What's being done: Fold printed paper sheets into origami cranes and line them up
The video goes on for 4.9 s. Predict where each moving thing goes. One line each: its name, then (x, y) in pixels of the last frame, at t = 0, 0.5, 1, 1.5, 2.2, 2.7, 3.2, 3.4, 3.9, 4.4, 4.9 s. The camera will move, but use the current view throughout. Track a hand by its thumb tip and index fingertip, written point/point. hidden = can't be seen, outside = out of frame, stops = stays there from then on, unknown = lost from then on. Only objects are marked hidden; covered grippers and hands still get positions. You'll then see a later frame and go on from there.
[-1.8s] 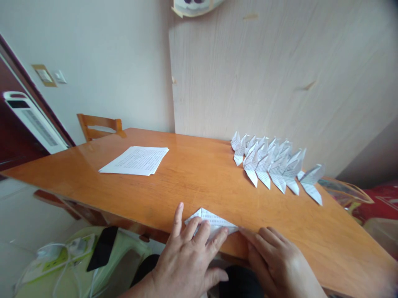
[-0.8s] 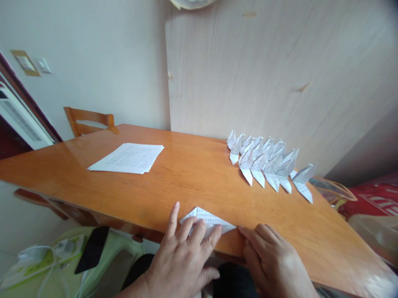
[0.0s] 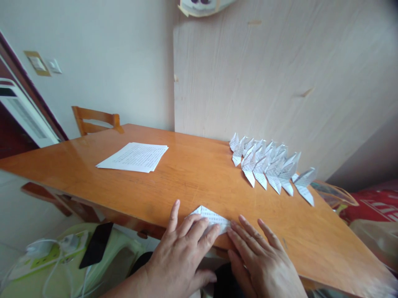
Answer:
left hand: (218, 276)/(224, 228) (207, 274)/(213, 234) (197, 243)/(209, 238) (199, 240)/(205, 238) (196, 241)/(206, 233) (195, 241)/(206, 235) (194, 242)/(206, 236) stops
right hand: (234, 253)/(226, 233) (229, 259)/(228, 235) (223, 266)/(227, 235) (219, 266)/(227, 231) (222, 267)/(227, 228) (218, 265)/(219, 230) (213, 263)/(213, 232) (211, 264)/(211, 233) (205, 265)/(203, 237) (200, 272)/(200, 240) (196, 285)/(197, 241)

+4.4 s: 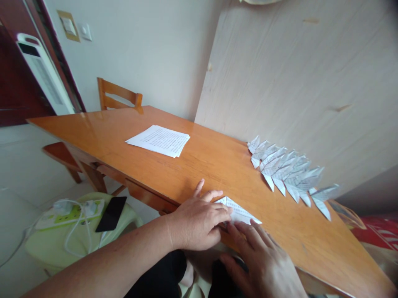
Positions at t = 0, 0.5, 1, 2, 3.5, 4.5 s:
left hand: (217, 230)/(234, 225) (220, 229)/(233, 227) (221, 227)/(232, 226) (227, 223)/(230, 226) stops
right hand: (226, 255)/(227, 228) (220, 266)/(224, 228) (218, 268)/(224, 227) (243, 229)/(244, 231) (257, 225)/(263, 223) (268, 227)/(265, 221)

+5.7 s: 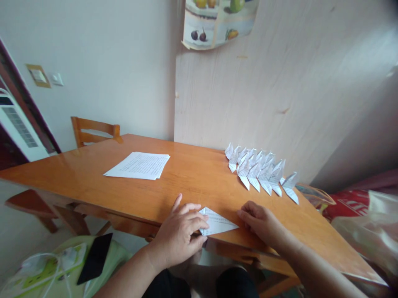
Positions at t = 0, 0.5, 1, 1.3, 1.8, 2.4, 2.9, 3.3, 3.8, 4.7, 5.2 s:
partly folded printed paper sheet: (214, 222) (214, 226) (218, 267) (221, 271) (227, 297) (204, 269) (209, 271) (205, 251) (215, 227) (216, 214) (215, 211)
left hand: (203, 235)/(208, 231) (201, 221)/(203, 225) (219, 279)/(223, 254) outside/(223, 266) outside/(229, 278) (204, 291)/(209, 271) (198, 287)/(199, 270) (198, 260)/(193, 241) (208, 230)/(210, 225) (208, 227)/(209, 227) (210, 220)/(206, 223)
right hand: (238, 211)/(243, 218) (239, 222)/(228, 227) (233, 260)/(232, 277) (222, 290)/(209, 278) (254, 245)/(234, 235) outside (225, 284)/(222, 295) (233, 271)/(223, 246) (227, 247)/(218, 231) (224, 232)/(221, 232) (225, 220)/(225, 224)

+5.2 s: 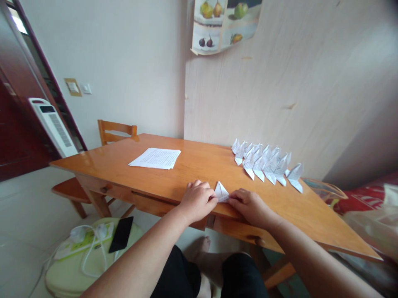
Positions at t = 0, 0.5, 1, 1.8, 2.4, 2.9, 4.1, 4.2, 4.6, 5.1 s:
left hand: (216, 199)/(213, 202) (218, 197)/(212, 200) (216, 197)/(213, 199) (221, 196)/(215, 196) (219, 195)/(224, 194) (220, 195)/(224, 195) (220, 196)/(224, 194) (220, 196)/(224, 194) (221, 196)/(224, 195) (224, 202)/(227, 198)

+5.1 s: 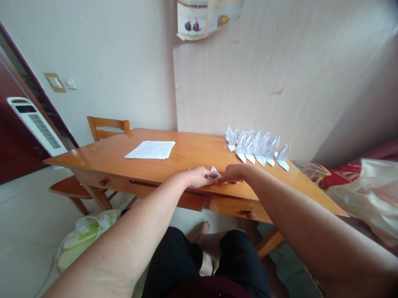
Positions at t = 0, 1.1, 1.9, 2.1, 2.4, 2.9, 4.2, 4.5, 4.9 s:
left hand: (217, 183)/(219, 180) (206, 185)/(217, 182) (204, 185)/(215, 180) (204, 185)/(214, 178) (203, 185)/(213, 176) (209, 186)/(214, 175) (207, 184)/(215, 179) (207, 184)/(214, 178) (210, 185)/(210, 179)
right hand: (214, 184)/(230, 184) (213, 185)/(215, 183) stops

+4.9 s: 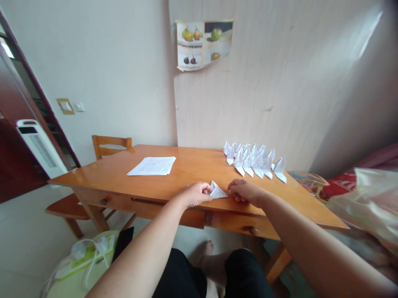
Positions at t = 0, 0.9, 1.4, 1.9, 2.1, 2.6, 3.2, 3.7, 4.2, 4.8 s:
partly folded printed paper sheet: (216, 191) (221, 181) (220, 182) (221, 193) (220, 194) stops
left hand: (212, 200)/(212, 194) (223, 192)/(220, 179) (214, 186)/(217, 179) (215, 201)/(224, 195) (214, 202)/(222, 195) (217, 202)/(218, 203) (214, 198)/(212, 201) (213, 197)/(210, 200) (213, 198)/(211, 199) (216, 197)/(219, 195)
right hand: (226, 191)/(227, 191) (219, 185)/(220, 193) (231, 179)/(224, 187) (236, 203)/(228, 193) (230, 204)/(226, 196) (224, 208)/(226, 204) (225, 196)/(227, 201) (224, 195)/(228, 199) stops

